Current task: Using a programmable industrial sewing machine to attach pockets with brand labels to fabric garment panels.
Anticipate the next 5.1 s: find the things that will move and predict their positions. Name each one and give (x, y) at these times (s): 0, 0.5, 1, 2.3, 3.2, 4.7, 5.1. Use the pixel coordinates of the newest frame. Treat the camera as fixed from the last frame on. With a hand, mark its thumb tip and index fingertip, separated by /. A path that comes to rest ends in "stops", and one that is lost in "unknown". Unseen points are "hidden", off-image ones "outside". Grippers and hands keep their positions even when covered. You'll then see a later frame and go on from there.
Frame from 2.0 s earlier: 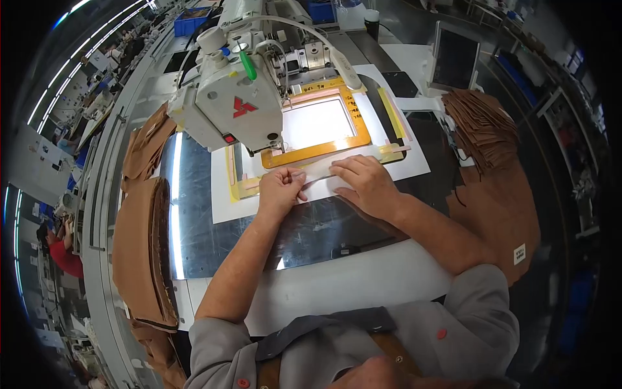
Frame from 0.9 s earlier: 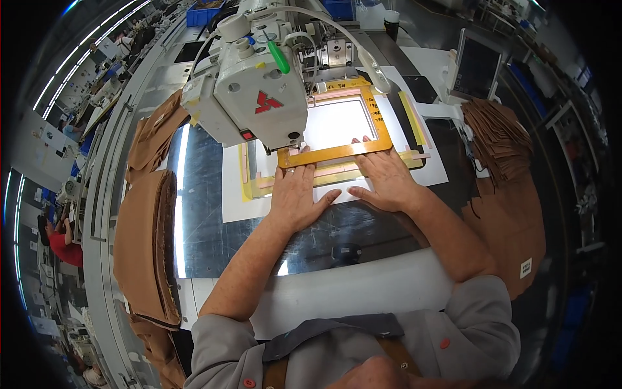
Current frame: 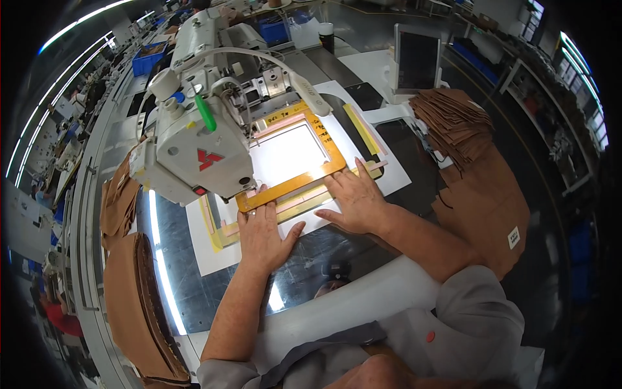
large brown fabric panel: (130, 306) (130, 306) (130, 306) (135, 315) (310, 297) (318, 234) (291, 179)
left hand: (301, 222)/(269, 192) (296, 222)/(264, 193) (292, 212)/(260, 203) (136, 275)/(134, 279) (283, 286)/(260, 260) (230, 201)/(221, 203) (224, 163)/(216, 155)
right hand: (318, 212)/(327, 175) (310, 206)/(323, 170) (311, 200)/(324, 161) (344, 156)/(358, 139) (339, 214)/(347, 176) (336, 144)/(338, 142) (312, 101)/(315, 100)

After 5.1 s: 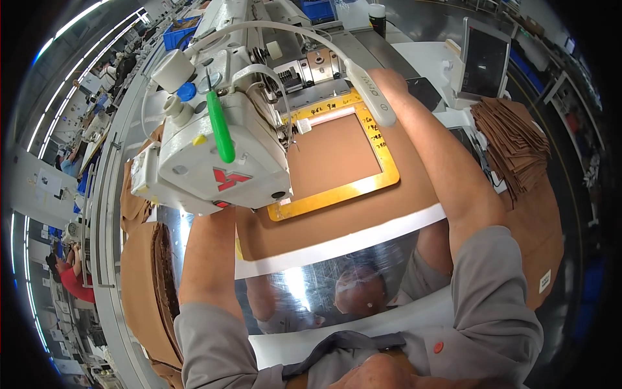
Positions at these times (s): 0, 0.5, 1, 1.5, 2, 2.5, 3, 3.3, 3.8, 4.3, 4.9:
large brown fabric panel: (330, 175) (328, 163) (334, 172) (341, 167) (339, 169) (339, 171) (331, 159) stops
left hand: (256, 151)/(248, 142) (240, 208)/(233, 193) (275, 246)/(247, 211) (256, 207)/(252, 206) (236, 202)/(231, 195) (264, 257)/(245, 219) (260, 265)/(254, 235) (255, 264)/(251, 235) (250, 259)/(245, 233) (252, 260)/(250, 237) (241, 259)/(242, 240)
right hand: (362, 89)/(366, 88) (407, 134)/(405, 111) (416, 176)/(418, 142) (415, 176)/(417, 141) (416, 176)/(417, 139) (414, 184)/(413, 148) (421, 202)/(423, 160) (424, 211)/(426, 172) (426, 208)/(429, 175) unknown

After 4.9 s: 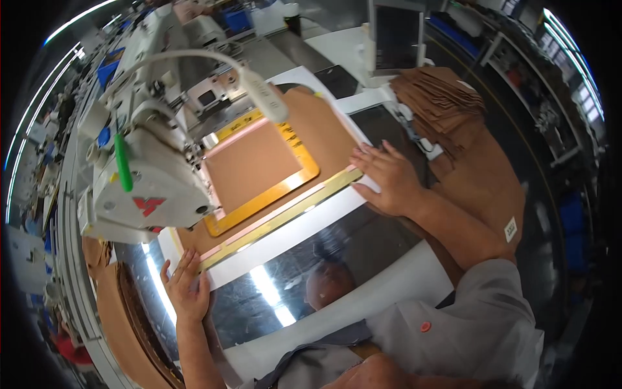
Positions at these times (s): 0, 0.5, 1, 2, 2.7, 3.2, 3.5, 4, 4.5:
brown pocket with brand label: (447, 89) (447, 89) (451, 89) (432, 91) (375, 151) (310, 265) (308, 265) (313, 269) (323, 260)
left hand: (200, 276)/(197, 257) (200, 264)/(192, 246) (199, 260)/(191, 244) (199, 260)/(191, 244) (213, 262)/(212, 247) (312, 313)/(300, 289) (289, 323)/(286, 312) (283, 323)/(285, 315) (156, 222)/(120, 227)
right hand: (357, 187)/(355, 161) (441, 81)/(442, 79) (442, 105)/(451, 84) (430, 104)/(432, 96) (368, 197)/(381, 191) (298, 257)/(292, 230) (285, 261)/(284, 237) (279, 254)/(282, 245) (292, 236)/(293, 230)

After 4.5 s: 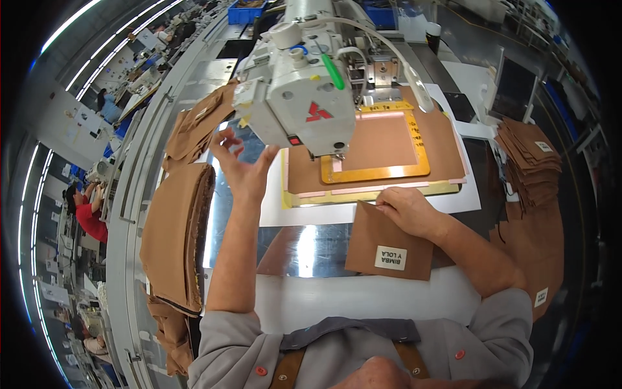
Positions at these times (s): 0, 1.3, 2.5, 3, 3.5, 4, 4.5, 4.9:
brown pocket with brand label: (391, 243) (395, 263) stops
left hand: (277, 144)/(235, 135) (344, 245)/(340, 229) (321, 228)/(317, 210) (287, 195)/(280, 183) (286, 195)/(281, 184) stops
right hand: (379, 208)/(382, 205) (381, 233)/(382, 228) (499, 119)/(513, 111) (499, 128)/(511, 127) (501, 136)/(512, 127) (503, 134)/(513, 126) (507, 128)/(512, 126) (511, 115)/(516, 111)

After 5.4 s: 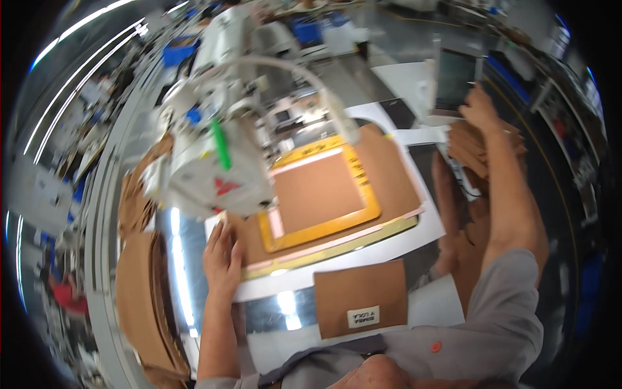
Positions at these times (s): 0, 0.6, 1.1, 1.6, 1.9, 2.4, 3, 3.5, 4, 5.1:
corded thread-burning pen: (468, 181) (468, 181) (468, 181) (468, 181) (468, 181) (468, 181) (468, 181) (468, 181) (455, 175) (291, 205)
left hand: (236, 245)/(228, 228) (251, 216)/(247, 208) (273, 233)/(258, 217) (275, 228)/(261, 211) (276, 229)/(261, 212) (277, 229)/(262, 214) (275, 232)/(243, 209) (269, 234)/(235, 213) (261, 214)/(253, 202) (273, 210)/(269, 200)
right hand: (464, 108)/(468, 98) (435, 113)/(439, 106) (281, 219)/(283, 208) (283, 207)/(293, 202) (286, 208)/(294, 203) (287, 202)/(290, 194) (287, 198)/(288, 192) (365, 192)/(369, 189) (451, 170)/(450, 167) (294, 210)/(295, 198)

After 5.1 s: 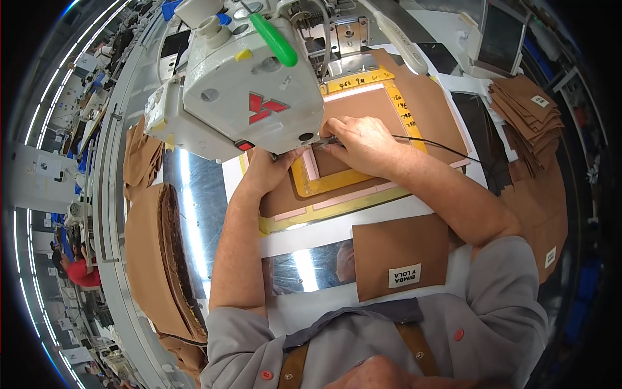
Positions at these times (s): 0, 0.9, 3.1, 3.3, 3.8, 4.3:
corded thread-burning pen: (328, 142) (321, 142) (513, 159) stops
left hand: (304, 148)/(298, 138) (300, 148)/(292, 136) (243, 284)/(218, 268) (249, 291)/(219, 271) unknown
right hand: (329, 149)/(331, 135) (324, 148)/(328, 136) (505, 77)/(507, 70) (514, 80)/(518, 76) (511, 81)/(515, 77) (509, 82)/(514, 78)

